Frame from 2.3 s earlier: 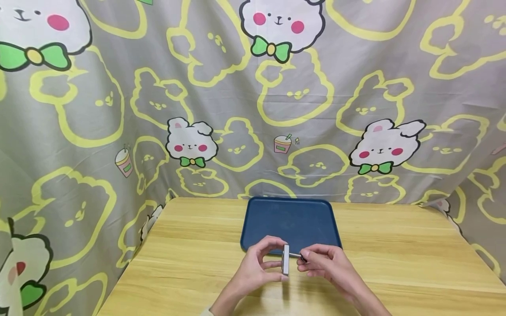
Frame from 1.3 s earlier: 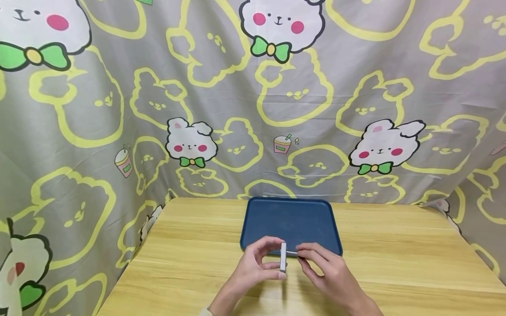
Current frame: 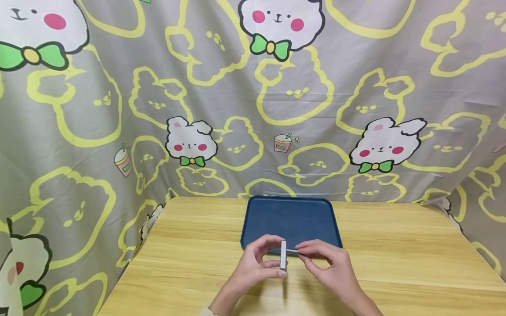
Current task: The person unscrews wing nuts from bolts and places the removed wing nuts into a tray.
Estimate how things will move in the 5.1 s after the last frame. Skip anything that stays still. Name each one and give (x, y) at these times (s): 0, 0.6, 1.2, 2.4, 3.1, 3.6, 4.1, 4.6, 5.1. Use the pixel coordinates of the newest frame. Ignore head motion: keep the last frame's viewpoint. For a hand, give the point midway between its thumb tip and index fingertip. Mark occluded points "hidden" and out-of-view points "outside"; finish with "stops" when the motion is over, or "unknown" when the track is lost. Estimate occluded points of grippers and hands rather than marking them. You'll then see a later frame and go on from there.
right hand: (300, 258) (300, 251) (302, 256) (304, 245) (300, 257) (299, 261) (305, 245) (302, 258) (300, 257)

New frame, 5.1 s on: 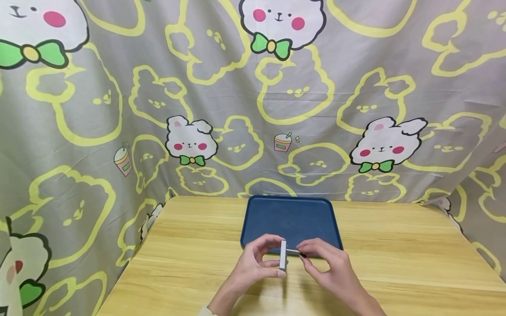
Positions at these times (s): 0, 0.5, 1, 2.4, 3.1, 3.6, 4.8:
gray square metal plate with bolt: (283, 255) (282, 255) (286, 258) (283, 255) (285, 258) (285, 258) (294, 271)
small black wing nut: (303, 255) (301, 251) (305, 256) (302, 254) (304, 256) (303, 254) (314, 246)
left hand: (286, 258) (285, 258) (288, 262) (286, 258) (287, 261) (288, 261) (293, 272)
right hand: (300, 257) (298, 254) (303, 252) (299, 258) (303, 252) (303, 257) (312, 250)

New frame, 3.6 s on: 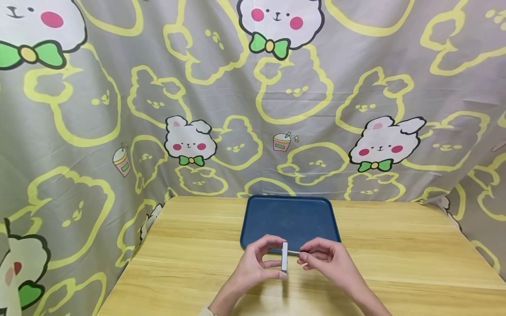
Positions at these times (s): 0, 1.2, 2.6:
gray square metal plate with bolt: (285, 257) (294, 270) (294, 273)
small black wing nut: (303, 254) (314, 245) hidden
left hand: (287, 261) (293, 271) (288, 277)
right hand: (302, 256) (311, 250) (311, 237)

